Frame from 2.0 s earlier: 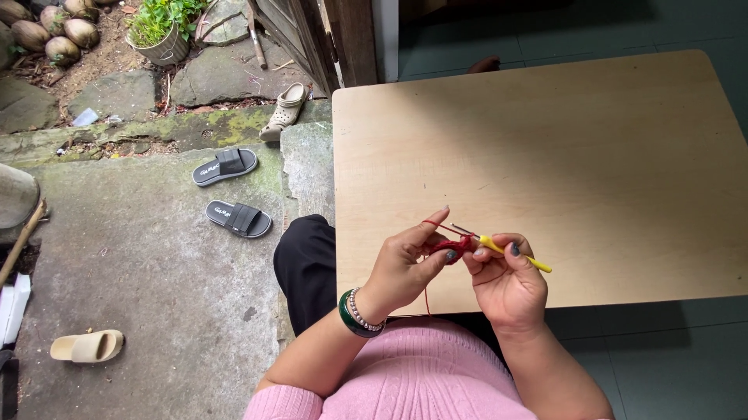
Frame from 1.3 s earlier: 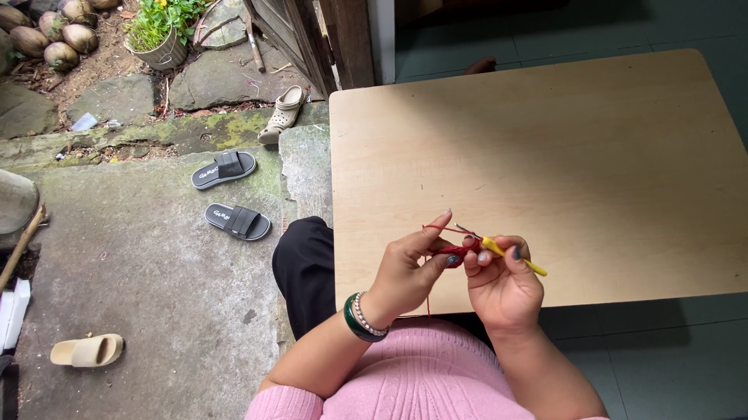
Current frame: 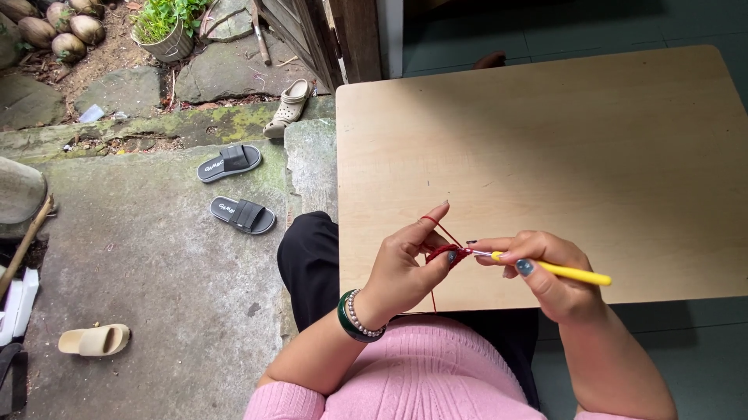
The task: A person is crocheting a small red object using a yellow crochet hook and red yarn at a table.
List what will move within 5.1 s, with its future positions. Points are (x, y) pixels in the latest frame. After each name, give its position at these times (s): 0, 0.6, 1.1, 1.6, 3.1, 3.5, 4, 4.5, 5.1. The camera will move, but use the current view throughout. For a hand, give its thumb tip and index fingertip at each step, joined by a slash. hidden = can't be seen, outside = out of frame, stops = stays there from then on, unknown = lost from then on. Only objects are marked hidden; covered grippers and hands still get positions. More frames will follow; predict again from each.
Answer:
yellow crochet hook: (538, 266) (481, 283) (523, 299) (516, 247) (489, 255) (520, 271) (535, 276) (510, 257) (503, 252)
left hand: (451, 256)/(447, 205) (453, 261)/(455, 207) (444, 257)/(451, 206) (453, 253)/(459, 208) (453, 251)/(447, 212) (450, 265)/(448, 216) (452, 272)/(455, 224) (462, 263)/(461, 219) (460, 246)/(452, 203)
right hand: (523, 263)/(505, 268) (472, 295)/(467, 286) (511, 306)/(497, 293) (524, 242)/(507, 241) (498, 254)/(488, 249) (507, 276)/(492, 259) (520, 283)/(505, 273) (508, 254)/(489, 248) (501, 247)/(488, 234)

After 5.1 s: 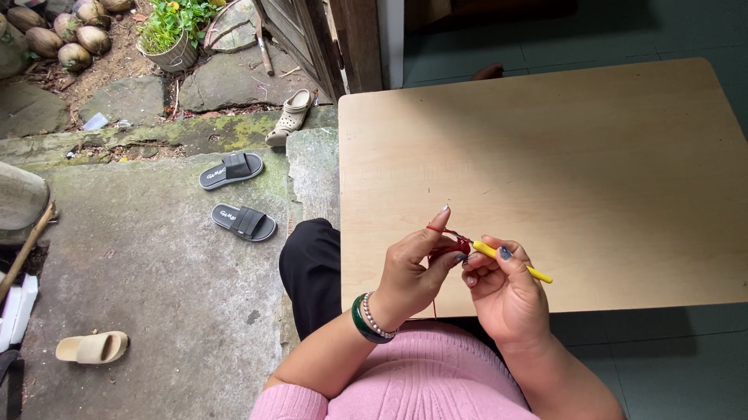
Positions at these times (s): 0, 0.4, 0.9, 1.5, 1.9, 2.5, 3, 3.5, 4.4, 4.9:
yellow crochet hook: (503, 258) (508, 263) (497, 273) (523, 273) (527, 277) (541, 279) (522, 266) (507, 262) (509, 262) (503, 268)
small red crochet piece: (451, 251) (452, 267) (450, 259) (450, 269) (450, 276) (450, 273) (449, 273) (457, 265) stops
left hand: (461, 251)/(452, 209) (463, 266)/(452, 211) (460, 259)/(434, 206) (457, 268)/(441, 211) (460, 277)/(447, 215) (458, 278)/(455, 220) (464, 278)/(454, 217) (470, 274)/(448, 207) (468, 271)/(452, 211) (467, 273)/(445, 211)
right hand: (501, 252)/(488, 240) (506, 264)/(491, 251) (493, 279)/(486, 262) (524, 284)/(514, 270) (527, 286)/(517, 276) (541, 295)/(524, 285) (528, 264)/(507, 260) (507, 257)/(488, 248) (512, 257)/(496, 247) (509, 269)/(494, 256)

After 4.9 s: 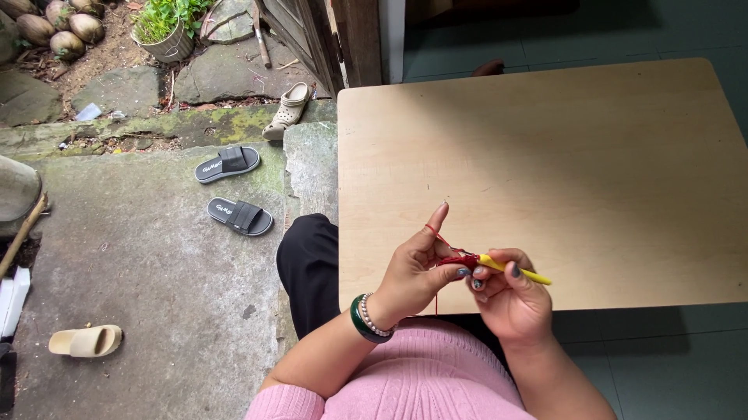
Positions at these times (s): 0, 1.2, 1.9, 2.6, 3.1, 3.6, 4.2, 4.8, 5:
yellow crochet hook: (503, 266) (553, 285) (500, 261) (527, 265) (540, 270) (527, 299) (489, 313) (545, 311) (538, 281)
small red crochet piece: (457, 262) (451, 279) (454, 265) (471, 261) (460, 282) (460, 271) stops
left hand: (467, 270)/(446, 208) (459, 288)/(471, 246) (455, 266)/(453, 221) (473, 274)/(457, 219) (465, 276)/(469, 234) (466, 268)/(463, 219) (456, 272)/(468, 226) (453, 268)/(469, 238) (452, 267)/(468, 237)
right hand: (509, 267)/(494, 253) (554, 292)/(532, 289) (508, 258)/(492, 251) (526, 261)/(517, 254) (544, 270)/(529, 268) (512, 294)/(496, 282) (476, 309)/(473, 303) (537, 311)/(517, 304) (539, 277)/(517, 271)

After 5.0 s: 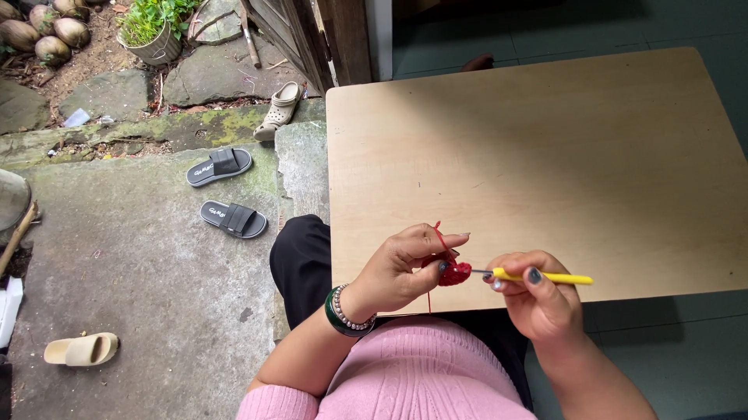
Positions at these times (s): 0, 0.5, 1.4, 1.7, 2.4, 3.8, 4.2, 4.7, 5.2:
yellow crochet hook: (529, 275) (504, 254) (466, 252) (447, 245) (473, 241) (494, 251) (499, 258) (492, 257) (485, 245)
small red crochet piece: (451, 272) (441, 254) (408, 248) (400, 250) (413, 241) (426, 259) (421, 261) (426, 259) (431, 251)
left hand: (443, 264)/(458, 234) (450, 263)/(452, 244) (423, 257)/(418, 215) (411, 250)/(405, 211) (421, 243)/(415, 209) (433, 258)/(427, 213) (430, 262)/(430, 217) (434, 264)/(439, 228) (439, 252)/(431, 208)
right hand: (530, 271)/(509, 266) (505, 247)/(483, 241) (451, 253)/(450, 244) (433, 249)/(428, 240) (472, 241)/(452, 230) (486, 254)/(470, 248) (492, 265)/(477, 261) (496, 256)/(478, 258) (486, 239)/(470, 233)

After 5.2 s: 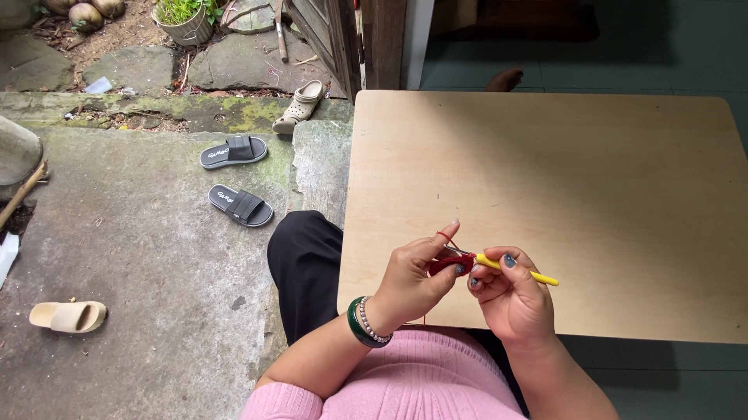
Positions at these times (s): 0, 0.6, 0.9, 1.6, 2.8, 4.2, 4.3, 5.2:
yellow crochet hook: (505, 266) (519, 278) (538, 286) (537, 292) (511, 266) (489, 297) (497, 302) (504, 274)
small red crochet piece: (452, 265) (455, 278) (453, 280) (446, 280) (465, 256) (460, 272) (456, 269) (446, 269)
left hand: (460, 267)/(458, 222) (459, 280)/(457, 229) (459, 283)/(463, 234) (452, 285)/(465, 251) (459, 266)/(458, 229) (458, 269)/(467, 235) (450, 266)/(459, 231) (459, 271)/(465, 239)
right hand: (507, 260)/(492, 252) (522, 282)/(506, 275) (529, 291)/(516, 285) (538, 297)/(518, 294) (520, 264)/(510, 256) (478, 297)/(474, 290) (484, 299)/(478, 291) (510, 266)/(487, 262)

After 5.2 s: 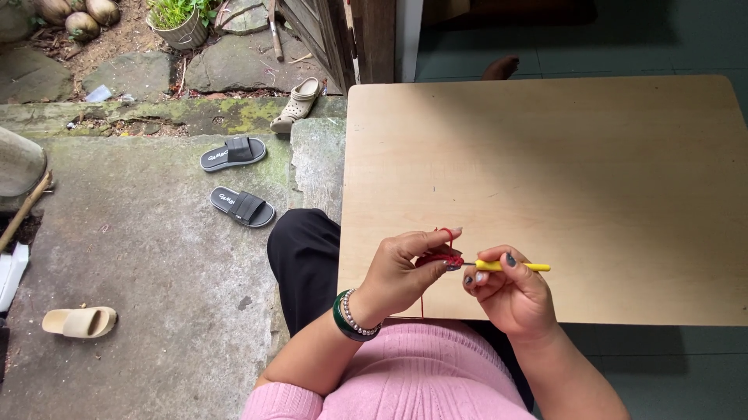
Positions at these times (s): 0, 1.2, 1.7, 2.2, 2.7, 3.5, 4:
yellow crochet hook: (501, 265) (498, 267) (503, 254) (500, 248) (492, 258) (539, 285) (535, 282)
small red crochet piece: (441, 261) (445, 256) (452, 276) (447, 259) (451, 251) (449, 277) (451, 276)
left hand: (454, 264)/(459, 231) (459, 261)/(451, 214) (465, 287)/(461, 223) (449, 263)/(443, 210) (450, 255)/(432, 205) (456, 280)/(451, 217) (457, 278)/(452, 213)
right hand: (507, 256)/(484, 253) (495, 259)/(479, 250) (492, 252)/(474, 250) (491, 240)/(474, 237) (495, 252)/(481, 243) (513, 286)/(499, 280) (512, 280)/(500, 272)

